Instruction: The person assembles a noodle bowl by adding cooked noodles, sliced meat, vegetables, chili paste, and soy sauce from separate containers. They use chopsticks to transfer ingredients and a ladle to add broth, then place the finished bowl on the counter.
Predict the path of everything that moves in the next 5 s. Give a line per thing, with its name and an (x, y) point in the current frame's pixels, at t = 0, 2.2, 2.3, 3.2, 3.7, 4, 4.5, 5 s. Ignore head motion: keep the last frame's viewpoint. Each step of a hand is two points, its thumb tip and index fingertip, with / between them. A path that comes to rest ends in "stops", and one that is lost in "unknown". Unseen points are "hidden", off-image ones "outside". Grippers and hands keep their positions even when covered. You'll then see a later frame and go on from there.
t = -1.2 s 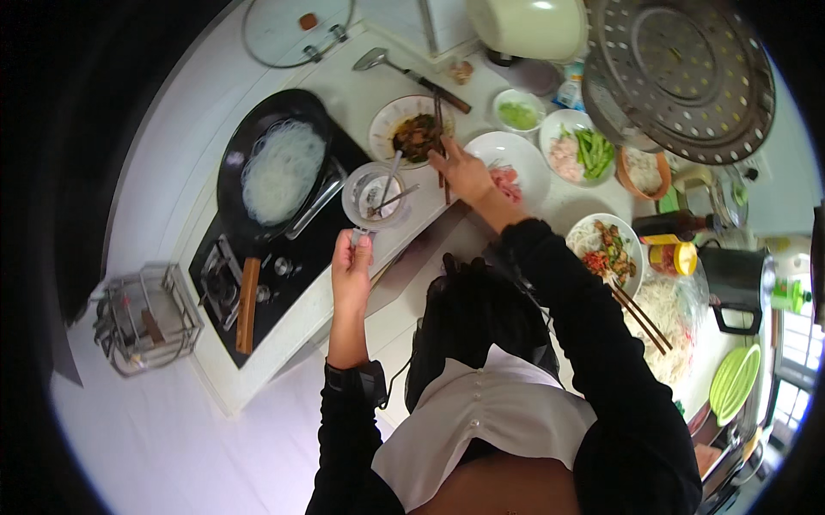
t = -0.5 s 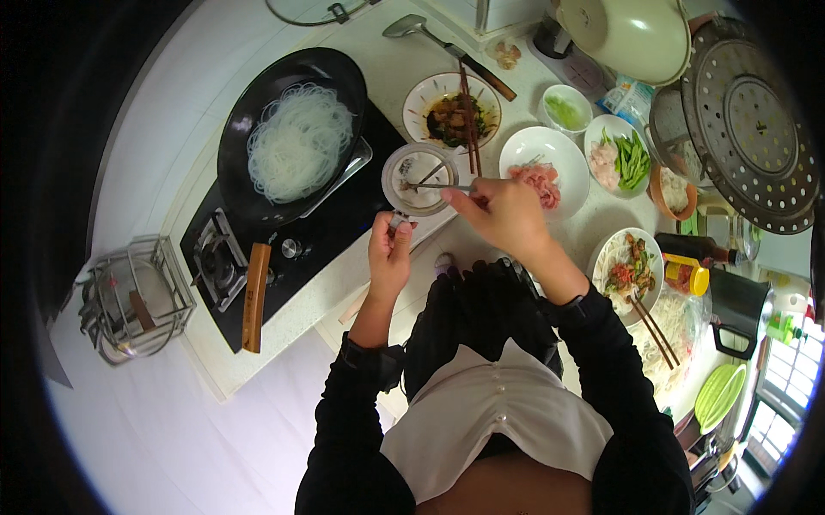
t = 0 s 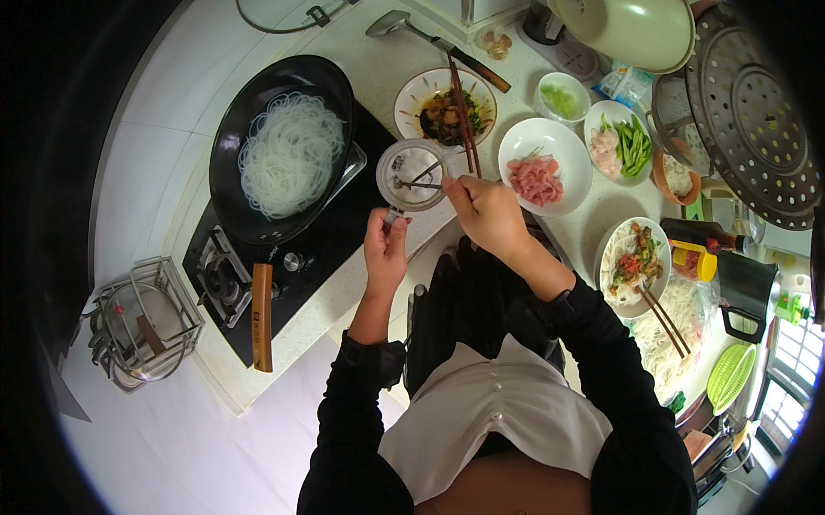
clear seasoning jar with handle: (412, 175) (568, 62) (570, 59) (583, 65) (583, 65) hidden hidden hidden
brown wooden chopsticks: (464, 116) (464, 116) (464, 116) (464, 116) (474, 104) (526, 53) (302, 213) (337, 46)
white patterned bowl with brown rim: (445, 111) (445, 111) (445, 111) (445, 111) (444, 113) (458, 125) (401, 261) (374, 272)
cooked white rice noodles: (291, 154) (291, 154) (291, 154) (291, 154) (291, 154) (291, 154) (291, 154) (304, 134)
left hand: (400, 218)/(401, 218) (546, 79)/(543, 81) (552, 73)/(549, 74) (490, 115)/(487, 108) (446, 143)/(439, 136) (454, 160)/(436, 142) (386, 308)/(370, 278) (365, 321)/(350, 296)
right hand: (446, 182)/(465, 202) (601, 177)/(605, 186) (611, 184)/(613, 192) (523, 157)/(520, 148) (483, 119)/(472, 115) (537, 42)/(529, 45) (308, 215)/(304, 205) (332, 28)/(341, 31)

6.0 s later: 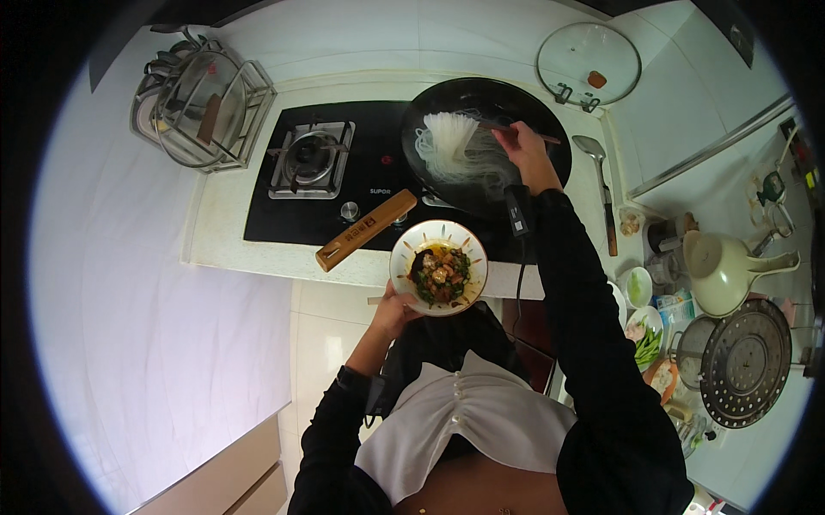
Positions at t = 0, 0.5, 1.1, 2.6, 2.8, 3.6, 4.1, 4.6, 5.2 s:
brown wooden chopsticks: (508, 131) (549, 94) (578, 150) (500, 253) (514, 282) (515, 277) (510, 221) (552, 259) (517, 285)
cooked white rice noodles: (456, 144) (469, 121) (490, 158) (441, 261) stops
left hand: (414, 300)/(409, 276) (417, 294)/(413, 270) (418, 288)/(415, 266) (410, 286)/(409, 261) stops
right hand: (512, 121)/(507, 124) (566, 88)/(558, 89) (597, 142)/(588, 144) (518, 240)/(514, 243) (524, 271)/(520, 272) (523, 267)/(520, 266) (537, 216)/(530, 216) (562, 259)/(558, 252) (525, 274)/(521, 271)

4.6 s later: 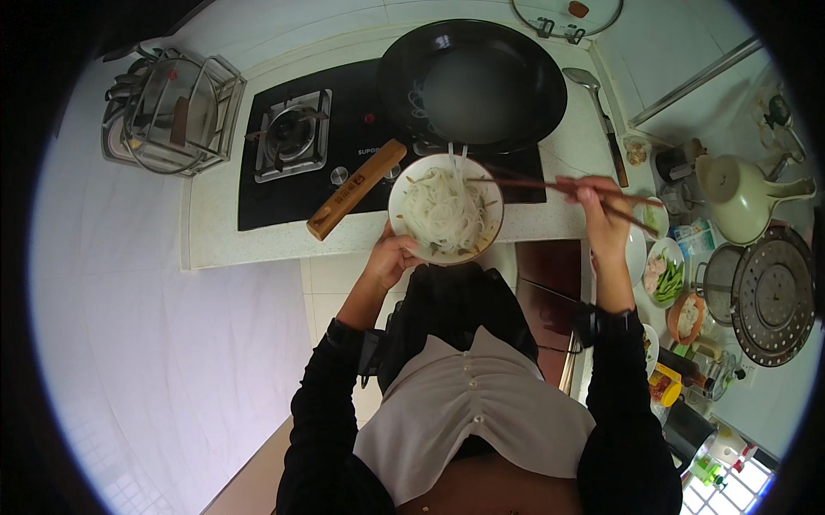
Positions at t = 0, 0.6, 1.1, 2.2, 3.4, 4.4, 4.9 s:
brown wooden chopsticks: (565, 191) (531, 223) (516, 159) (534, 230) (539, 167) (525, 162) (558, 222)
right hand: (576, 189)/(570, 183) (537, 210)/(533, 208) (539, 152)/(532, 152) (532, 226)/(528, 220) (561, 158)/(552, 156) (558, 155)/(549, 155) (556, 220)/(553, 212)

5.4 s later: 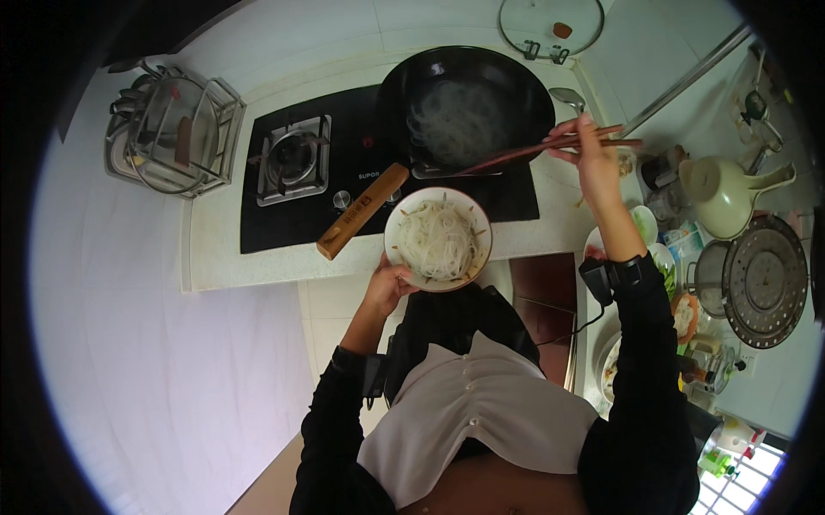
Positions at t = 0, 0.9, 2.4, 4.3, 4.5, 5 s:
brown wooden chopsticks: (548, 147) (503, 95) (517, 44) (513, 223) (553, 212) (516, 211)
right hand: (595, 114)/(568, 125) (512, 80)/(515, 84) (552, 43)/(545, 47) (557, 198)/(552, 204) (587, 209)/(584, 208) (564, 193)/(557, 197)

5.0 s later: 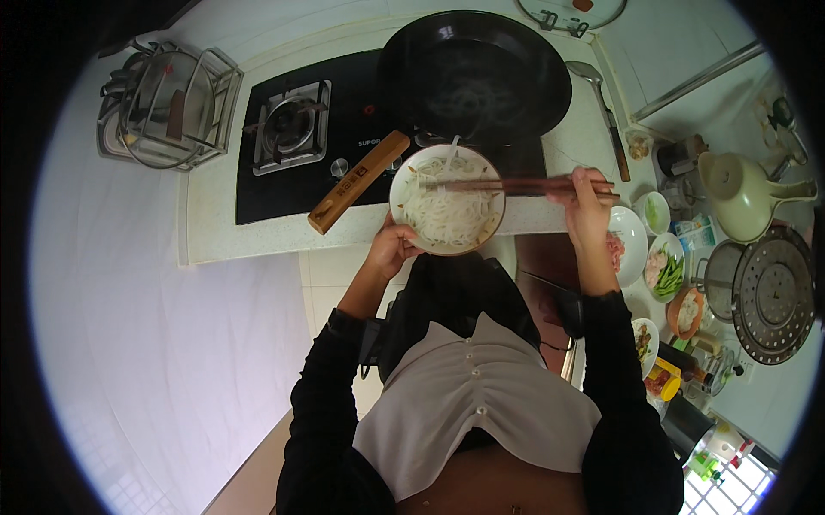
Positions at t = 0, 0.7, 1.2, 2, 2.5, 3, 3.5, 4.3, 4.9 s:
brown wooden chopsticks: (522, 187) (529, 179) (542, 164) (534, 158) (586, 160) (534, 63) (472, 70) (537, 88) (593, 70)
right hand: (576, 171)/(568, 175) (575, 167)/(569, 170) (581, 161)/(576, 161) (578, 157)/(570, 158) (636, 160)/(625, 160) (546, 46)/(546, 54) (507, 54)/(503, 55) (603, 63)/(590, 51) (613, 43)/(609, 48)

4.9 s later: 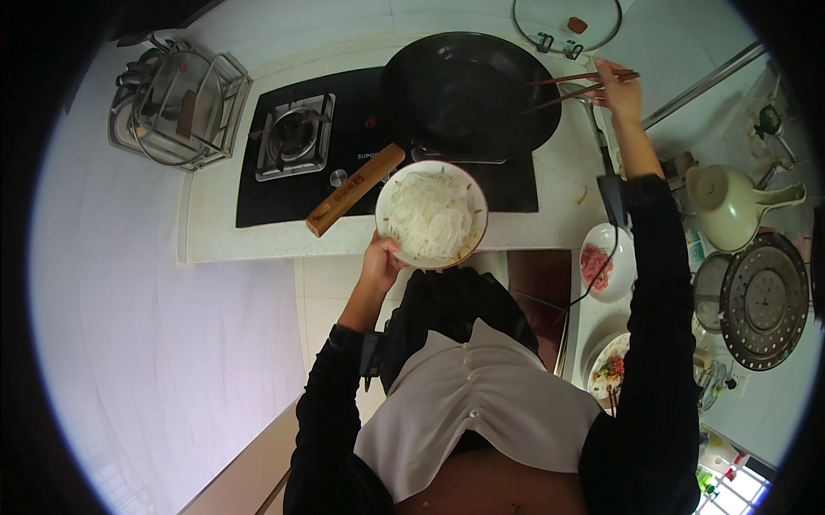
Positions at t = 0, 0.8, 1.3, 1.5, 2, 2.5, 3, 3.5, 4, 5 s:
brown wooden chopsticks: (577, 86) (483, 82) (526, 124) (559, 88) (476, 105) (538, 78) (528, 84) (494, 96) (474, 98) (540, 90)
right hand: (597, 60)/(594, 64) (512, 63)/(510, 63) (554, 76)/(541, 73) (578, 56)/(575, 59) (502, 78)/(502, 81) (546, 52)/(547, 57) (546, 51)/(546, 57) (508, 67)/(509, 75) (497, 72)/(498, 74) (540, 64)/(542, 68)

